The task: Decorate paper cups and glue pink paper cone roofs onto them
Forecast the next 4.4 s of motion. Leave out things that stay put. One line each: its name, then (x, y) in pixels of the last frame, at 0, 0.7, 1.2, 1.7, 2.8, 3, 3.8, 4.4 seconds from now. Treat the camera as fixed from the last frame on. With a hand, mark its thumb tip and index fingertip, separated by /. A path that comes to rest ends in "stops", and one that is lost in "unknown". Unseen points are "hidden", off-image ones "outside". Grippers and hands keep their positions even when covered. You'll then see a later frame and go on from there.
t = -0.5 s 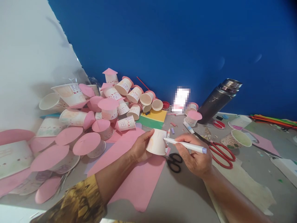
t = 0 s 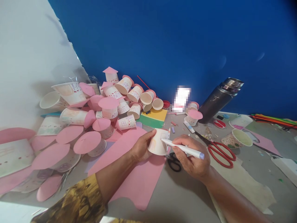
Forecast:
white paper cup: (159, 142) (158, 142) (159, 143) (159, 143) (161, 138) (163, 130) (171, 141) (164, 125)
white marker with pale blue end: (183, 149) (192, 144) (187, 146) (192, 145) (184, 140) (184, 137) (186, 138) (191, 139)
left hand: (157, 129)/(168, 131) (155, 128)/(166, 130) (158, 130)/(167, 131) (157, 130)/(168, 131) (155, 129)/(159, 127) (154, 126)/(156, 121) (171, 150)/(170, 137) (160, 131)/(164, 133)
right hand: (176, 146)/(173, 145) (182, 141)/(180, 142) (178, 143)/(176, 144) (182, 141)/(180, 142) (177, 140)/(176, 135) (177, 135)/(177, 133) (181, 137)/(178, 133) (183, 137)/(182, 136)

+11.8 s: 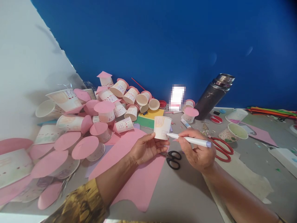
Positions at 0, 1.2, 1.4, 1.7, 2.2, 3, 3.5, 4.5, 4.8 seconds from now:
white paper cup: (162, 128) (163, 128) (163, 128) (163, 128) (167, 131) (154, 128) (164, 136) (153, 132) (152, 133)
white marker with pale blue end: (189, 139) (187, 140) (187, 141) (196, 136) (187, 128) (170, 141) (180, 134) (176, 128) (175, 131)
left hand: (155, 133)/(166, 136) (156, 133)/(166, 137) (157, 133)/(166, 137) (156, 133)/(165, 137) (160, 135)/(161, 135) (159, 134)/(160, 129) (160, 138)/(167, 136) (147, 124)/(158, 129) (145, 123)/(159, 129)
right hand: (181, 137)/(179, 138) (180, 138)/(178, 141) (180, 138)/(178, 141) (187, 134)/(184, 131) (182, 132)/(178, 125) (165, 141)/(166, 135) (174, 134)/(173, 132) (179, 131)/(172, 123) (178, 133)/(171, 127)

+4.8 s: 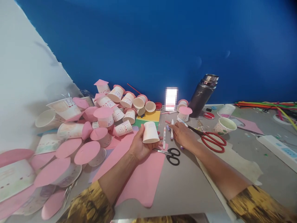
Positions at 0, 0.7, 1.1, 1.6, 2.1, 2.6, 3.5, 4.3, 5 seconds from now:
white paper cup: (151, 133) (152, 133) (152, 133) (153, 134) (154, 134) (152, 134) (156, 142) (155, 136) (158, 138)
white marker with purple end: (182, 142) (182, 142) (182, 142) (178, 131) (178, 131) (189, 121) (179, 129) (180, 136) (176, 145)
left hand: (144, 124)/(157, 128) (149, 128)/(154, 128) (149, 128)/(153, 128) (150, 129)/(155, 129) (151, 129)/(155, 129) (148, 127)/(159, 127) (151, 134)/(167, 137) (153, 131)/(158, 131) (158, 134)/(160, 131)
right hand: (175, 131)/(169, 127) (186, 133)/(183, 135) (185, 138)/(183, 141) (180, 131)/(177, 133) (179, 132)/(175, 133) (189, 122)/(190, 122) (178, 131)/(173, 127) (179, 137)/(178, 136) (175, 147)/(172, 146)

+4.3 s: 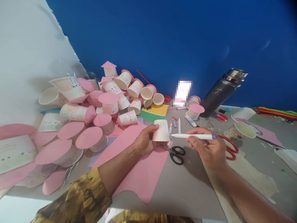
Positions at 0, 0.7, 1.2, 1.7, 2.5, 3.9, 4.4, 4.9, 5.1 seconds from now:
white paper cup: (161, 131) (163, 134) stops
white marker with purple end: (194, 136) (189, 147) (190, 146) (190, 148) (196, 144) stops
left hand: (159, 125)/(164, 126) (165, 129)/(167, 127) (163, 129)/(167, 127) (168, 132)/(167, 129) (163, 129)/(169, 128) (160, 126)/(171, 128) stops
right hand: (189, 136)/(188, 135) (184, 146)/(181, 145) (186, 145)/(183, 144) (186, 148)/(182, 147) (190, 145)/(187, 145) (191, 145)/(187, 144) (191, 145)/(187, 145) (192, 143)/(188, 143) (192, 146)/(188, 144)

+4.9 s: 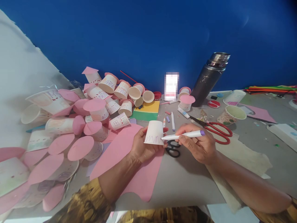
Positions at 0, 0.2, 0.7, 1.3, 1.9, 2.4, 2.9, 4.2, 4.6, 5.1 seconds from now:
white paper cup: (154, 133) (154, 132) (155, 133) (154, 133) (156, 134) (156, 134) (157, 137) (157, 139) stops
white marker with purple end: (183, 136) (183, 136) (184, 135) (185, 136) (183, 141) (183, 140) (183, 140) (182, 141) (183, 141) (179, 144)
left hand: (151, 125)/(162, 125) (150, 123)/(162, 127) (151, 126)/(163, 126) (150, 126)/(163, 125) (152, 127)/(162, 126) (154, 127)/(160, 126) (158, 130)/(157, 128) (158, 128)/(159, 127) (161, 128)/(158, 128) (161, 128)/(154, 129)
right hand: (180, 137)/(176, 137) (180, 139)/(176, 139) (180, 138)/(177, 139) (182, 136)/(178, 137) (179, 144)/(175, 143) (178, 143)/(175, 142) (179, 142)/(175, 140) (178, 144)/(175, 144) (179, 144)/(176, 144) (175, 147)/(172, 146)

